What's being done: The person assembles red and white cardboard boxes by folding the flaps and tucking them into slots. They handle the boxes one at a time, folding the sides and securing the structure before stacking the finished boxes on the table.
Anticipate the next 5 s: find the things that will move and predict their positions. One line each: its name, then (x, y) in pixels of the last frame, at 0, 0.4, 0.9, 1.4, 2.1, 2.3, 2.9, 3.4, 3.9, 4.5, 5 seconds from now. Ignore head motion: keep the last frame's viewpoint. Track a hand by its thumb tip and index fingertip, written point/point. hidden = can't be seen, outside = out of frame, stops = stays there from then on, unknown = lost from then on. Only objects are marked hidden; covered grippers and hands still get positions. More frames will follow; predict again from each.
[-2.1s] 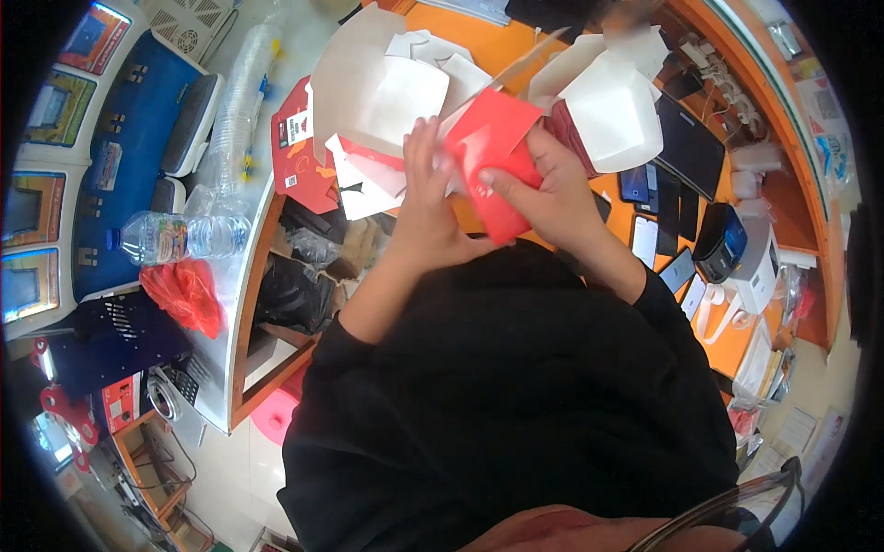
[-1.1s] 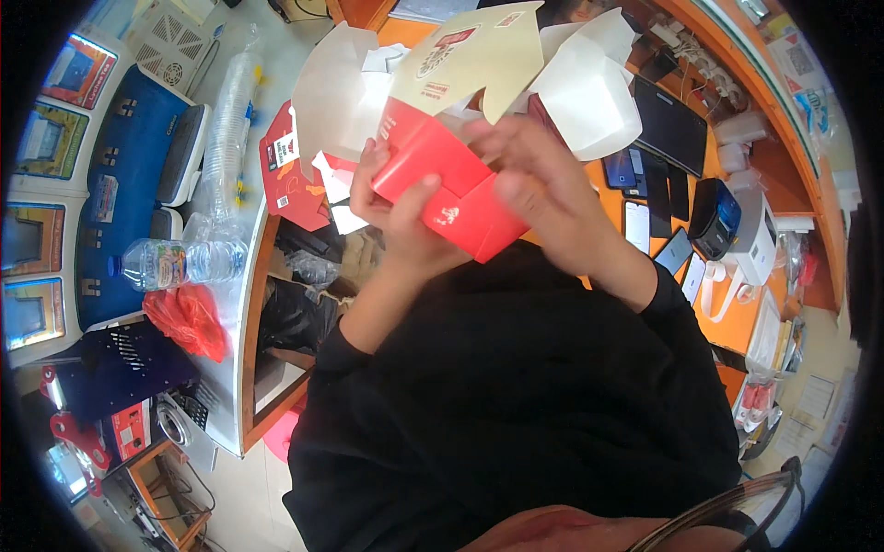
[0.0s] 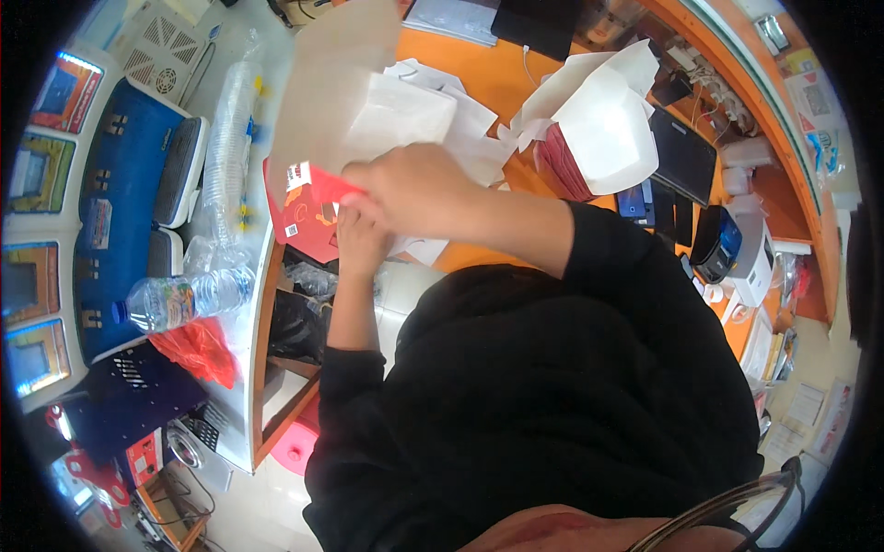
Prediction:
red and white cardboard box: (370, 145) (396, 124) (397, 119) (402, 116) (408, 119) (408, 119) (405, 123) (397, 128) (458, 131) stops
red and white cardboard box: (605, 127) (605, 127) (605, 127) (605, 127) (605, 127) (605, 127) (605, 127) (605, 127) (604, 133) (635, 161) (512, 152)
pile of partly folded red and white boxes: (561, 163) (561, 163) (561, 163) (561, 163) (561, 163) (561, 163) (561, 163) (561, 163) (561, 163) (570, 176) (642, 163)
left hand: (394, 218)/(392, 202) (394, 218)/(393, 199) (396, 212)/(395, 198) (393, 209)/(394, 197) (399, 206)/(398, 197) (396, 208)/(396, 193) (401, 210)/(402, 200) (401, 209)/(404, 200) (404, 200)/(399, 193) (549, 239)/(572, 202) (510, 238)/(404, 157)
right hand: (359, 197)/(369, 185) (370, 191)/(369, 180) (372, 191)/(371, 182) (367, 190)/(371, 183) (365, 184)/(370, 174) (364, 188)/(374, 177) (399, 190)/(400, 177) (411, 196)/(403, 189) (569, 174)/(574, 172) (605, 183)/(603, 178) (479, 240)/(480, 226)

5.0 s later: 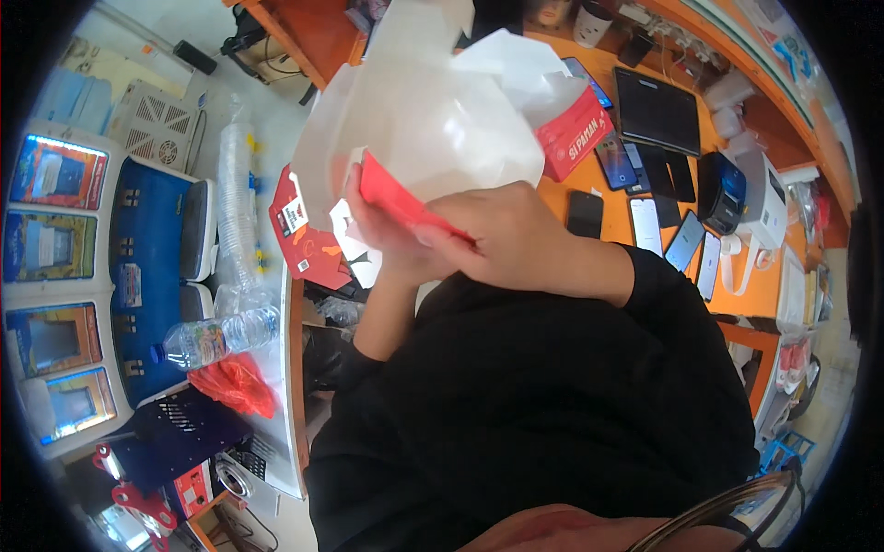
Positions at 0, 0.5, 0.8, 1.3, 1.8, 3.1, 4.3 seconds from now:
red and white cardboard box: (442, 152) (433, 219) (470, 248) (490, 255) (489, 246) (494, 261) (419, 248)
left hand: (481, 231)/(358, 181) (297, 237)/(332, 200) (286, 261)/(340, 215) (318, 301)/(373, 215) (384, 304)/(399, 229) (387, 305)/(421, 223) (351, 263)/(357, 177)
right hand: (435, 236)/(435, 224) (514, 136)/(515, 143) (547, 152)/(535, 166) (574, 164)/(562, 166) (547, 179)/(551, 154) (546, 156)/(546, 161) (494, 225)/(500, 226)

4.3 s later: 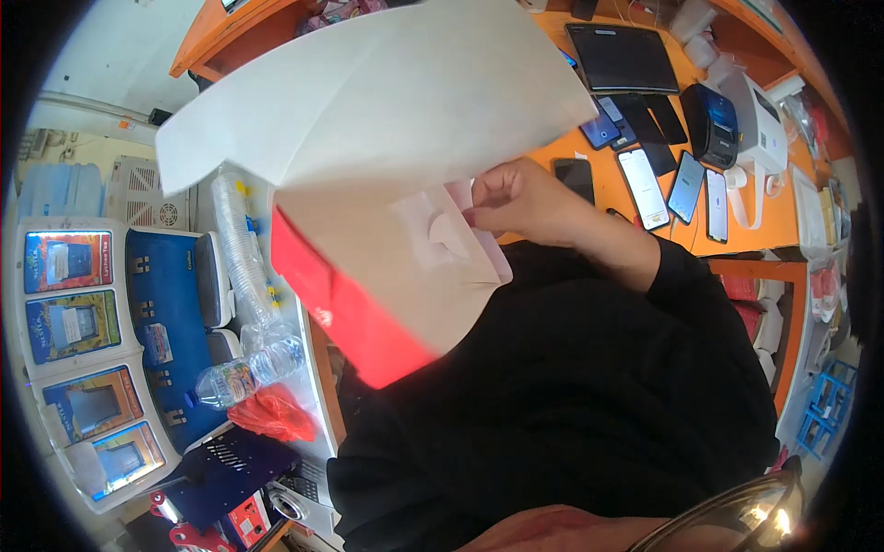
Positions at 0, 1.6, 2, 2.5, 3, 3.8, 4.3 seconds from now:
red and white cardboard box: (394, 255) (387, 169) (348, 133) (299, 183) (333, 165) (336, 165) (344, 164)
left hand: (332, 283)/(325, 202) (460, 217)/(378, 206) (399, 233)/(369, 213) (383, 229)/(373, 216) (387, 230)/(380, 223) (395, 234)/(389, 229) (411, 221)/(397, 217)
right hand: (465, 216)/(473, 216) (420, 263)/(398, 233) (402, 151)/(401, 144) (337, 228)/(343, 217) (362, 210)/(372, 206) (359, 221)/(360, 206) (492, 110)/(502, 102)

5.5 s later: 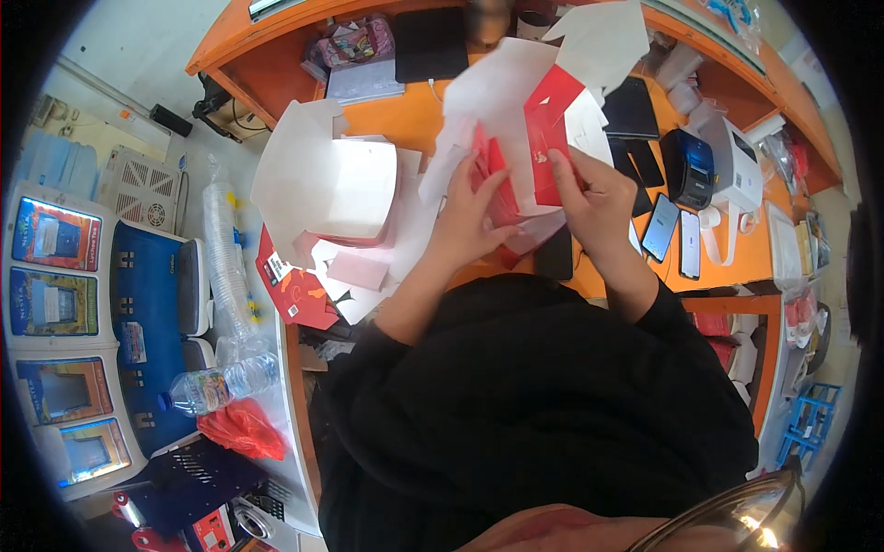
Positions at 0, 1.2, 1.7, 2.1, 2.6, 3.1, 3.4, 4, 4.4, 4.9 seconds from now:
red and white cardboard box: (564, 124) (494, 233) (493, 230) (490, 215) (463, 191) (449, 208) (446, 227) (445, 222) (456, 232) (464, 249)
pile of partly folded red and white boxes: (500, 179) (452, 126) stops
left hand: (522, 239)/(501, 160) (510, 306)/(451, 191) (516, 300)/(463, 187) (516, 272)/(464, 175) (486, 224)/(397, 205) (455, 228)/(353, 222) (454, 225)/(350, 224) (471, 246)/(366, 227) (493, 251)/(367, 231) (450, 269)/(368, 252)
right hand: (554, 161)/(554, 144) (517, 175)/(508, 147) (517, 186)/(504, 151) (505, 205)/(495, 156) (450, 273)/(448, 223) (488, 112)/(483, 89) (492, 145)/(484, 113) (497, 177)/(495, 143) (504, 171)/(513, 161) (487, 198)/(509, 180)

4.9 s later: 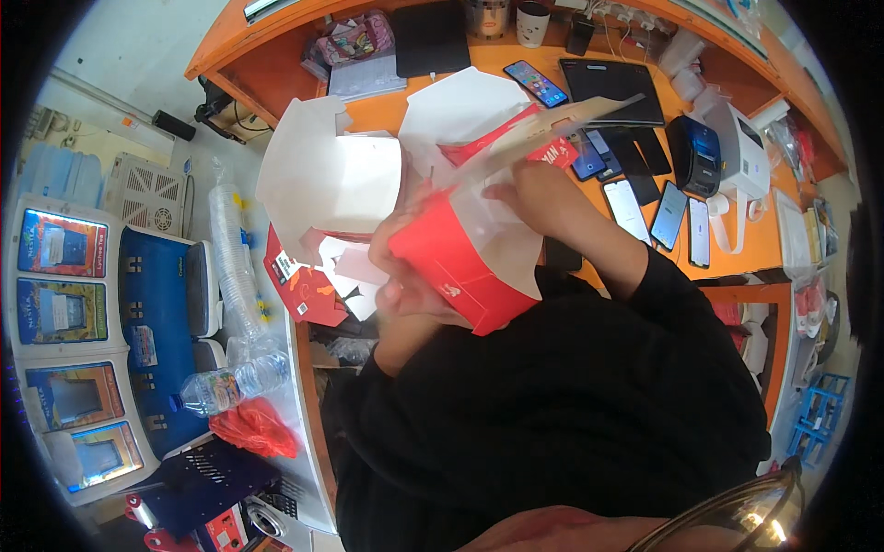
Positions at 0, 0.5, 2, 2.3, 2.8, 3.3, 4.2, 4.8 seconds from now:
red and white cardboard box: (470, 241) (432, 236) (467, 307) (461, 258) (439, 121) (339, 167) (348, 178) (332, 187)
left hand: (455, 262)/(370, 247) (459, 252)/(364, 239) (490, 237)/(374, 208) (478, 232)/(361, 205) (386, 236)/(365, 216) (377, 242)/(369, 231) (376, 246)/(373, 237) (377, 249)/(368, 243)
right hand: (493, 189)/(514, 170) (506, 185)/(511, 192) (497, 212)/(488, 197) (513, 305)/(482, 275) (434, 173)/(439, 161) (350, 224)/(356, 217) (362, 231)/(363, 226) (367, 186)/(364, 168)

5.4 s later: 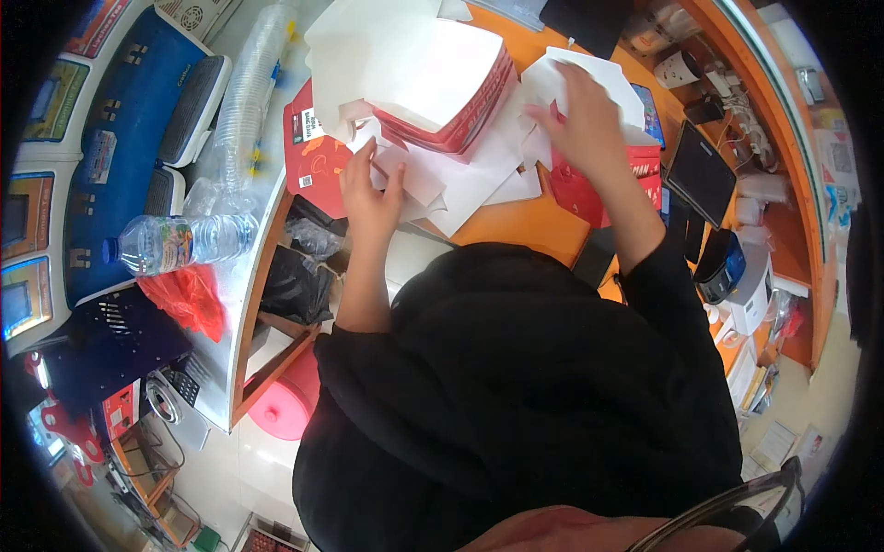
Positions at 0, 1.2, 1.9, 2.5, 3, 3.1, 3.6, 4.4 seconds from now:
stack of nested red and white boxes: (449, 127) (524, 143) (530, 119) (536, 158) (524, 174) (511, 157) (477, 115) (478, 29)
left hand: (397, 165)/(379, 143) (518, 217)/(495, 127) (309, 466)/(295, 459) (484, 279)/(471, 139) (529, 261)/(512, 153) (510, 245)/(494, 138) (456, 181)/(472, 107) (458, 163)/(438, 97)
right hand: (531, 115)/(548, 72) (553, 157)/(544, 127) (555, 142)/(562, 109) (561, 181)/(567, 153) (555, 189)/(546, 164) (536, 170)/(527, 149) (477, 129)/(488, 127) (611, 169)/(619, 162)

